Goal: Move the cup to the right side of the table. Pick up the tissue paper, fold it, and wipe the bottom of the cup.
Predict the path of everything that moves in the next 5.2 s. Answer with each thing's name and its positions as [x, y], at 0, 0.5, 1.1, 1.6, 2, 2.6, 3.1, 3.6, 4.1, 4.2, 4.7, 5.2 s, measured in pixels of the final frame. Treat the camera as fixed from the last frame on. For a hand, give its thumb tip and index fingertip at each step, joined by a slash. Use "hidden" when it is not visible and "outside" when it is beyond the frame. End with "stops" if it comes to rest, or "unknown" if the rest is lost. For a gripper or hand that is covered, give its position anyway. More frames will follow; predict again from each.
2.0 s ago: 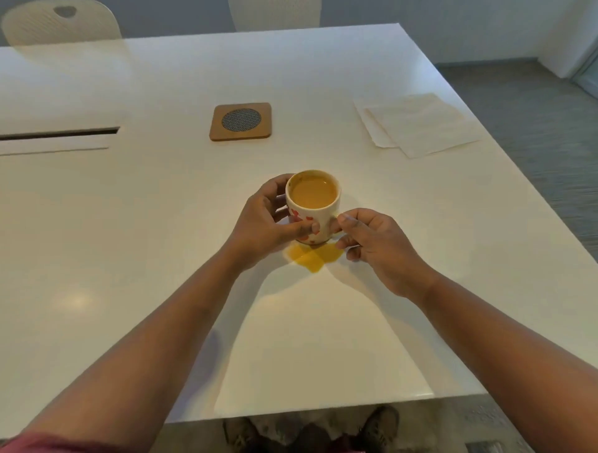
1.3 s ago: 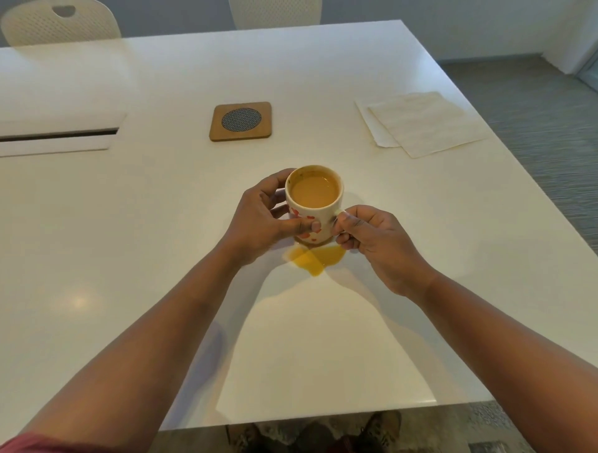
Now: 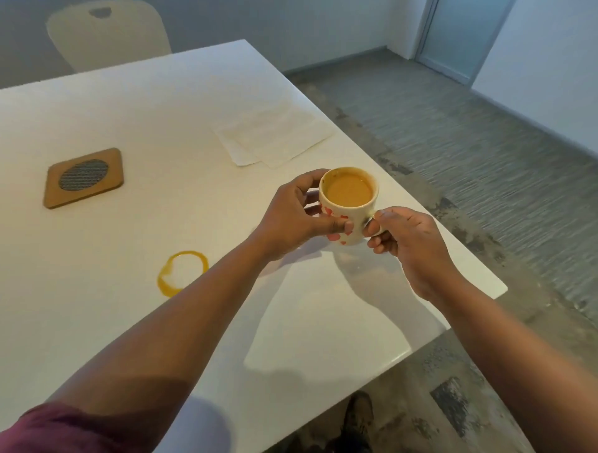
white mug with red hearts: [349, 205] [382, 204] [382, 205] [381, 207] [374, 200] stops
white tissue paper: [277, 132] [277, 132] [277, 132] [277, 132] [277, 132] [277, 132] [273, 129] [230, 103] [201, 116] [196, 144] [169, 198] [166, 238]
left hand: [350, 221]/[337, 175] [382, 219]/[371, 174] [383, 221]/[369, 178] [381, 225]/[367, 179] [311, 211]/[303, 179] [251, 192]/[240, 155] [254, 194]/[240, 180] [252, 193]/[240, 172] [161, 158]/[134, 142] [134, 166]/[126, 150] [100, 215]/[113, 198] [81, 236]/[102, 247]
right hand: [381, 213]/[368, 233] [410, 217]/[399, 230] [411, 216]/[399, 230] [414, 212]/[409, 215] [360, 173]/[363, 163] [266, 178]/[267, 172] [279, 155]/[277, 157] [251, 81]/[248, 82] [167, 41]/[149, 35] [140, 52]/[118, 47] [145, 98]/[143, 91] [176, 189]/[167, 189]

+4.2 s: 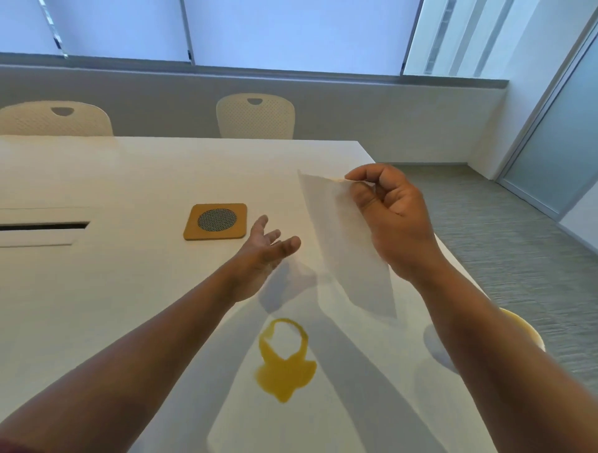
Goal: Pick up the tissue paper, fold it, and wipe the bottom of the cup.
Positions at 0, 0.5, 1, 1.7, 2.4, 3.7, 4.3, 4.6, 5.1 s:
white tissue paper: [348, 241] [301, 271] [285, 304] [285, 316] [298, 322] [302, 334] [312, 317] [318, 316] [344, 308]
left hand: [299, 247]/[271, 218] [258, 277]/[259, 260] [242, 291]/[249, 305] [278, 303]/[280, 258] [285, 314]/[283, 270] [262, 336]/[267, 305] [263, 375]/[276, 322] [267, 396]/[285, 317] [316, 387]/[320, 320]
right hand: [356, 180]/[347, 176] [339, 206]/[334, 198] [317, 272]/[307, 267] [297, 285]/[272, 279] [300, 289]/[279, 281] [317, 291]/[301, 287] [333, 285]/[315, 281] [335, 283]/[318, 279] [373, 303]/[355, 295]

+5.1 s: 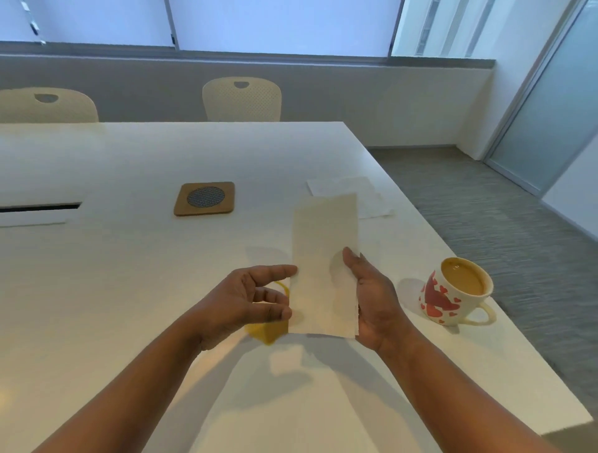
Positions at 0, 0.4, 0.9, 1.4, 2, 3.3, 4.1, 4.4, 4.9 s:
white mug with red hearts: [455, 291] [455, 291] [451, 290] [449, 291] [460, 281] [475, 288] [473, 286] [467, 286] [452, 281]
white tissue paper: [325, 266] [434, 274] [573, 333] [516, 347] [505, 342] [454, 338] [457, 332] [451, 334] [474, 326]
left hand: [294, 317]/[300, 269] [389, 311]/[396, 289] [476, 325]/[457, 265] [471, 313]/[462, 265] [485, 301]/[474, 251] [498, 307]/[486, 251] [504, 309]/[484, 250] [492, 306]/[478, 250] [468, 299]/[465, 248]
right hand: [346, 253]/[331, 248] [467, 266]/[452, 260] outside [541, 348]/[532, 331] [530, 341]/[519, 323] [493, 297]/[452, 280] [496, 302]/[456, 283] [496, 303]/[449, 286] [509, 304]/[458, 288]

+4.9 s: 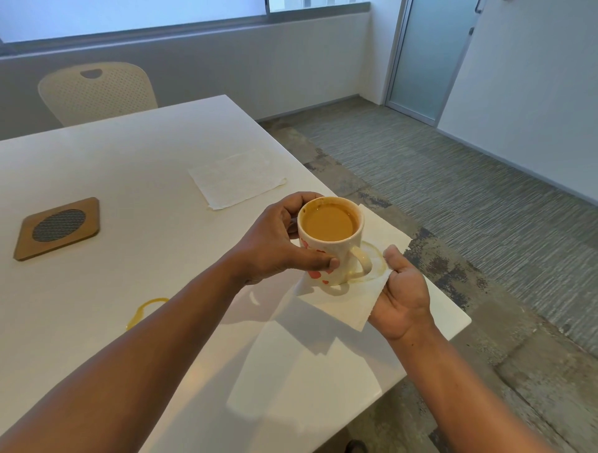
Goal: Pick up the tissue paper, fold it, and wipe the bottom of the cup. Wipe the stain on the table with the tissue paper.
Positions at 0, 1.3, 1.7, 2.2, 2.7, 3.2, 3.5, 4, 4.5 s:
white mug with red hearts: [330, 240] [279, 239] [278, 238] [275, 240] [275, 241] [278, 238] [280, 243] [280, 241] [285, 245]
white tissue paper: [360, 276] [369, 244] [348, 226] [336, 236] [328, 247] [335, 263] [340, 273] [367, 261] [363, 262]
left hand: [333, 258]/[327, 204] [288, 259]/[279, 208] [287, 259]/[276, 209] [283, 259]/[274, 211] [283, 257]/[274, 209] [287, 255]/[277, 208] [288, 261]/[279, 212] [287, 262]/[279, 209] [293, 265]/[284, 213]
right hand: [383, 244]/[339, 244] [380, 237]/[387, 211] [365, 242]/[356, 243] [343, 256]/[331, 251] [334, 256]/[312, 244] [342, 275]/[314, 270] [355, 283]/[329, 284] [379, 251]/[362, 232] [377, 274]/[374, 268]

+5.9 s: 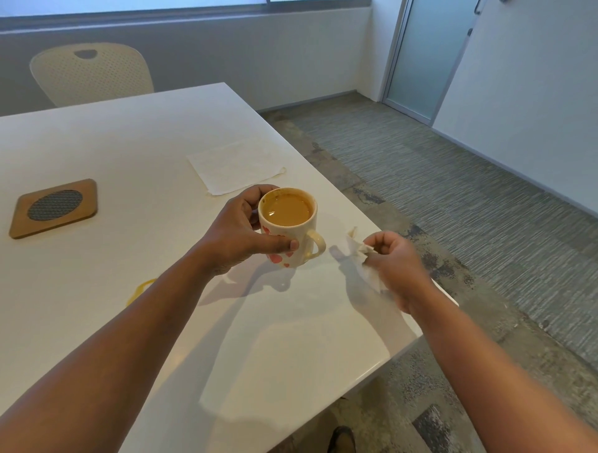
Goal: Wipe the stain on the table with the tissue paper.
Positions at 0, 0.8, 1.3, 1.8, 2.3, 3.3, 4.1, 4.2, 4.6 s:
white mug with red hearts: [288, 226] [288, 226] [291, 219] [294, 218] [306, 222] [327, 225] stops
white tissue paper: [364, 257] [321, 237] [337, 269] [328, 256] [333, 300] [369, 279] [320, 279] [294, 277] [188, 264]
left hand: [297, 246]/[287, 195] [295, 243]/[286, 196] [297, 237]/[290, 190] [302, 234]/[293, 189] [314, 237]/[306, 193] [336, 241]/[325, 198] [293, 238]/[289, 213] [262, 230]/[262, 213] [112, 265]/[123, 255]
right hand: [364, 258]/[363, 248] [328, 238]/[309, 239] [351, 267]/[334, 268] [327, 260]/[309, 262] [355, 295]/[336, 295] [377, 281]/[364, 277] [327, 283]/[318, 282] [295, 278]/[285, 279] [204, 261]/[181, 266]

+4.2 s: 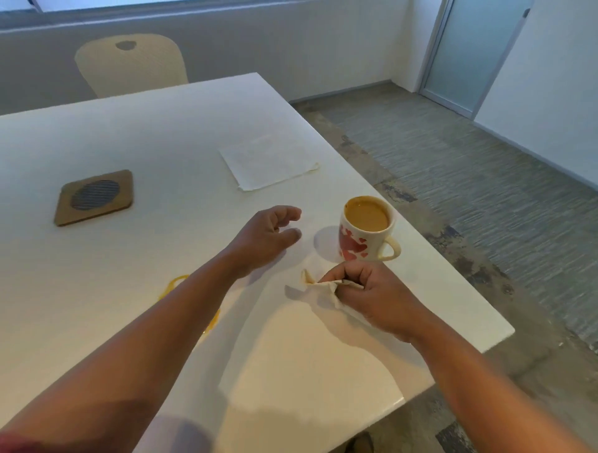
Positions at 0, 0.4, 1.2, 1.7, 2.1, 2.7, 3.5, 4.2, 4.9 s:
white tissue paper: [326, 286] [217, 263] [195, 311] [206, 291] [205, 282] [157, 300] [189, 307] [176, 303] [192, 300]
left hand: [292, 231]/[293, 212] [143, 259]/[153, 249] [110, 285]/[123, 275] [111, 284]/[124, 274] [112, 283]/[123, 275] stops
right hand: [327, 286]/[317, 287] [232, 261]/[209, 266] [202, 308]/[199, 315] [213, 277]/[187, 279] [218, 286]/[199, 282] [184, 283]/[149, 298] [193, 319]/[174, 302] [177, 299]/[180, 298] [200, 296]/[190, 299]

